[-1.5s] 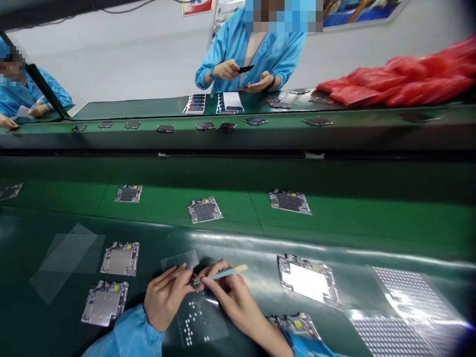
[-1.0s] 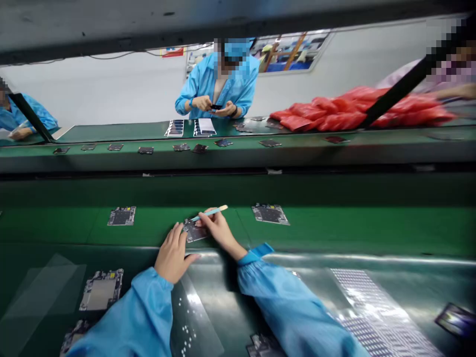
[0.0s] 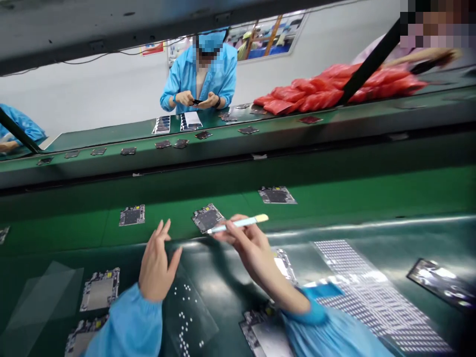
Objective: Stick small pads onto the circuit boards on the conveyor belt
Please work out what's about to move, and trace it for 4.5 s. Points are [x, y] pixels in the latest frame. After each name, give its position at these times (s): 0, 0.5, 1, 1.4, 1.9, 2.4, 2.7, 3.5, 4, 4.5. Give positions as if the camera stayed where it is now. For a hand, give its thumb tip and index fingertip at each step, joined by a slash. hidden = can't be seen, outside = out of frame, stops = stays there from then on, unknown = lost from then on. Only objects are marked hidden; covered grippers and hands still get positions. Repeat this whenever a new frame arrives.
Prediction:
light blue tweezers: [238, 223] [203, 283] [206, 287] [193, 214] [173, 199] [181, 198] [205, 196] [213, 280] [206, 287] [152, 235]
clear film with small white pads: [188, 312] [184, 309] [184, 313] [185, 285] [185, 285] [185, 285] [185, 285] [190, 309] [186, 314] [171, 306]
circuit board with silver shield: [100, 290] [100, 290] [100, 290] [100, 290] [100, 290] [100, 290] [100, 290] [100, 290] [100, 290] [132, 270]
left hand: [182, 250]/[178, 240] [179, 293]/[176, 271] [180, 291]/[178, 268] [168, 273]/[164, 258] [174, 233]/[163, 215] [187, 230]/[173, 211] [162, 225]/[161, 210] [185, 295]/[172, 263] [185, 291]/[170, 263] [136, 280]/[132, 266]
right hand: [227, 223]/[228, 222] [193, 285]/[191, 287] [193, 288]/[192, 294] [181, 217]/[189, 216] [165, 198]/[165, 198] [176, 195]/[176, 195] [192, 189]/[196, 195] [201, 285]/[201, 284] [193, 291]/[194, 299] [141, 242]/[152, 235]

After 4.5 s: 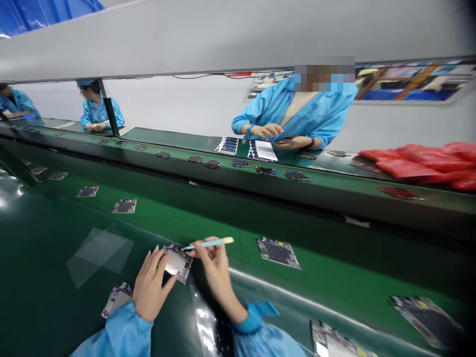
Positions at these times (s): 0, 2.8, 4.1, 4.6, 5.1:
light blue tweezers: [209, 243] hidden [258, 309] [255, 303] [257, 299]
clear film with small white pads: [205, 319] [209, 306] [216, 326] stops
circuit board with silver shield: [176, 263] [305, 272] stops
left hand: [175, 274]/[174, 259] [204, 282]/[213, 267] [225, 309]/[225, 302] [226, 309]/[226, 301] [226, 314]/[227, 298]

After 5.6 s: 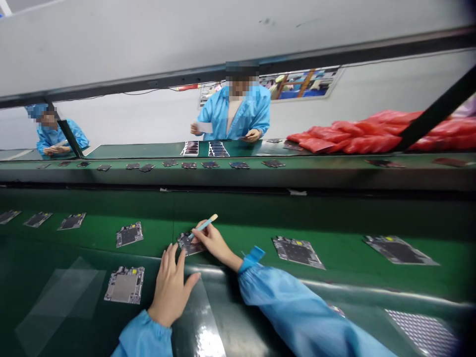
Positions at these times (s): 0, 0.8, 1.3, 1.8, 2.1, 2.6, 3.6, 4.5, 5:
light blue tweezers: [203, 225] [217, 224] [259, 316] [249, 323] [249, 320] [198, 227] [239, 241] [253, 336] [268, 306]
clear film with small white pads: [202, 325] [202, 325] [201, 338] [208, 342] [207, 342] [204, 322] [204, 322] [206, 343] [205, 335]
left hand: [193, 271]/[185, 251] [214, 268]/[204, 249] [201, 320]/[205, 294] [214, 332]/[216, 307] [215, 331]/[216, 308] [180, 282]/[171, 261] [188, 261]/[185, 240] [215, 334]/[222, 309] [218, 335]/[218, 311]
right hand: [192, 228]/[199, 229] [205, 224]/[213, 226] [249, 312]/[248, 315] [233, 321]/[236, 325] [233, 320]/[239, 325] [187, 228]/[196, 227] [224, 240]/[232, 241] [237, 332]/[239, 335] [248, 298]/[258, 303]

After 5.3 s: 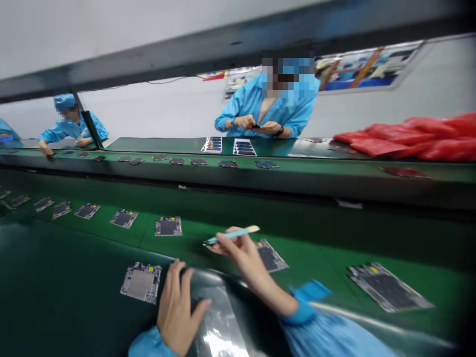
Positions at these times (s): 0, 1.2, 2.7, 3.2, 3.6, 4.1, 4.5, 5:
light blue tweezers: [232, 234] [286, 264] [301, 329] [295, 289] [284, 240] [273, 230] [280, 231] [365, 237]
clear film with small white pads: [219, 322] [219, 322] [219, 322] [219, 322] [219, 322] [219, 322] [221, 332] [226, 348]
left hand: [202, 294]/[194, 271] [182, 245]/[184, 234] [212, 282]/[197, 274] [212, 277]/[198, 270] [227, 275]/[227, 258] [254, 268]/[253, 250] [269, 271]/[264, 251] [279, 260]/[277, 247]
right hand: [219, 234]/[226, 234] [262, 259]/[268, 257] [256, 307]/[263, 316] [272, 285]/[280, 285] [268, 232]/[274, 238] [256, 224]/[265, 229] [262, 225]/[272, 231] [339, 223]/[336, 233]

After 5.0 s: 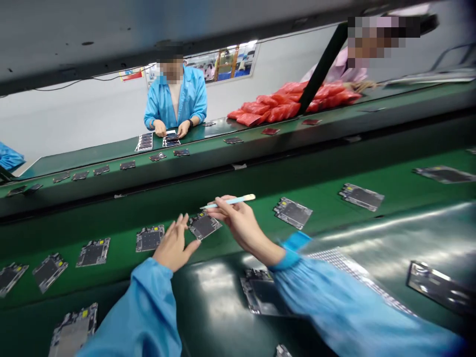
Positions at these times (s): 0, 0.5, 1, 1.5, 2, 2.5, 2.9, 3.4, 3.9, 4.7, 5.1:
light blue tweezers: [230, 201] [214, 335] [217, 336] [211, 229] [196, 210] [205, 207] [211, 205] [242, 199] [234, 337] [230, 347] [236, 276]
clear film with small white pads: outside outside outside [176, 351] hidden hidden hidden hidden [175, 356] outside [174, 346]
left hand: [196, 240]/[193, 229] outside/[183, 339] [188, 353]/[190, 340] [184, 308]/[180, 286] [191, 253]/[185, 237] [207, 252]/[196, 233] [210, 243]/[201, 229] [203, 226]/[199, 215] outside/[191, 352] outside/[194, 340] outside/[196, 324]
right hand: [214, 197]/[219, 203] [197, 338]/[202, 341] [199, 340]/[202, 347] [193, 235]/[203, 232] [183, 213]/[191, 212] [193, 210]/[198, 209] [199, 205]/[199, 205] [224, 191]/[228, 197] [221, 347]/[222, 343] [212, 350]/[213, 355] [216, 279]/[226, 277]

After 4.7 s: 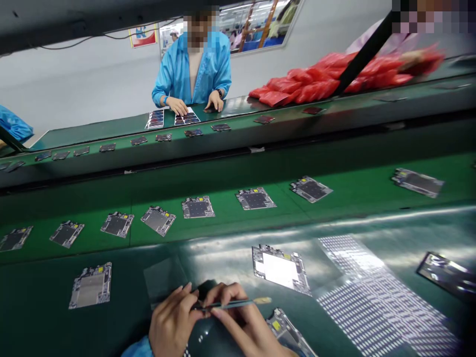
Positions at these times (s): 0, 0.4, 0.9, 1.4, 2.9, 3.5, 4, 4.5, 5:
light blue tweezers: [234, 303] [247, 247] [226, 188] [246, 183] [230, 287] [233, 284] [252, 183] [268, 183] [319, 170]
clear film with small white pads: [180, 312] [182, 299] hidden hidden [188, 304] [191, 304] hidden hidden hidden
left hand: [201, 311]/[200, 296] [210, 313]/[202, 285] [217, 222]/[205, 202] [231, 218]/[220, 206] [195, 301]/[197, 283] [198, 302]/[200, 281] [239, 230]/[230, 215] [248, 223]/[242, 212] [261, 207]/[255, 195]
right hand: [217, 305]/[218, 308] [228, 248]/[236, 248] [211, 189]/[221, 189] [230, 179]/[242, 183] [218, 288]/[220, 294] [221, 284]/[223, 289] [238, 182]/[250, 182] [253, 182]/[265, 182] [295, 164]/[309, 171]

